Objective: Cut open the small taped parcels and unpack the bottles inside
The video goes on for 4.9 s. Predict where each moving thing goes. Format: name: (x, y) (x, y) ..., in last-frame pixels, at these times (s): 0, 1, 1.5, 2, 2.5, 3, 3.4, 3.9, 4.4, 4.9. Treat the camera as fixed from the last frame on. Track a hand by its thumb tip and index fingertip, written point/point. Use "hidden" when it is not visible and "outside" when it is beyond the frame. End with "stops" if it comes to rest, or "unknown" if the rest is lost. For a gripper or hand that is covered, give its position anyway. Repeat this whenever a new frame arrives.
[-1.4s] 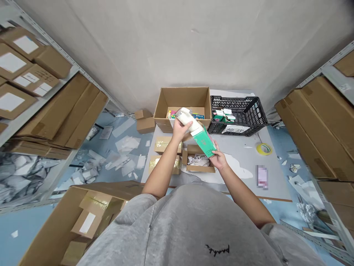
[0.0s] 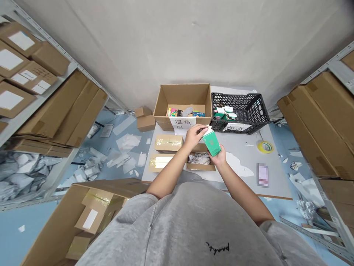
left hand: (207, 129)/(209, 128) (211, 132)/(213, 130) (209, 135)/(217, 134) (213, 138)/(212, 136) (208, 144)/(215, 136) (207, 143)/(209, 138) (214, 133)/(208, 133) (213, 134)/(216, 125) (210, 132)/(208, 125) (207, 132)/(206, 122)
right hand: (217, 143)/(216, 141) (219, 146)/(217, 143) (219, 146)/(217, 144) (220, 145)/(218, 143) (222, 145)/(219, 143) (220, 145)/(217, 143) (219, 145)/(217, 141) (221, 145)/(220, 141) (222, 144)/(221, 140) (224, 145)/(225, 140)

